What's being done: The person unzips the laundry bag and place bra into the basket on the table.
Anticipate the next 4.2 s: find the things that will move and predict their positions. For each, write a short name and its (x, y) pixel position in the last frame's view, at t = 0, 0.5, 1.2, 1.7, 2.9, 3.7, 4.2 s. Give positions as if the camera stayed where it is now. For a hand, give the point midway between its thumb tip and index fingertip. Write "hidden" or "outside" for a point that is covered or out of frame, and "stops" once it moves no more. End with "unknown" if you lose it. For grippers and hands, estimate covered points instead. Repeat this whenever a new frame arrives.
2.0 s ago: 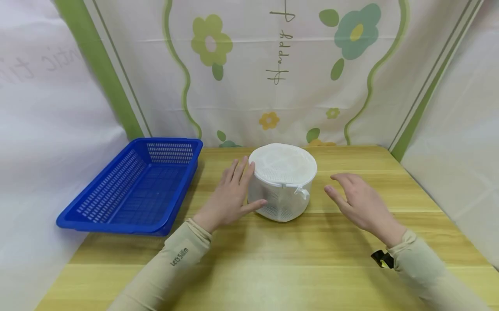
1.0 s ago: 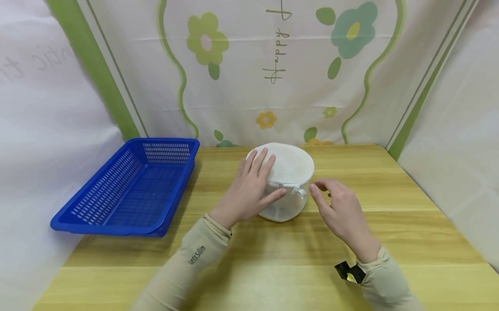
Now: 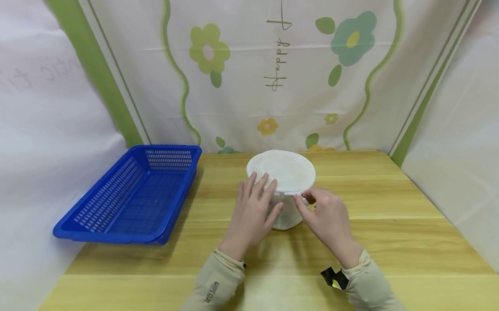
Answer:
right hand: (299, 201) (299, 203) (302, 202) (299, 208) (291, 208) stops

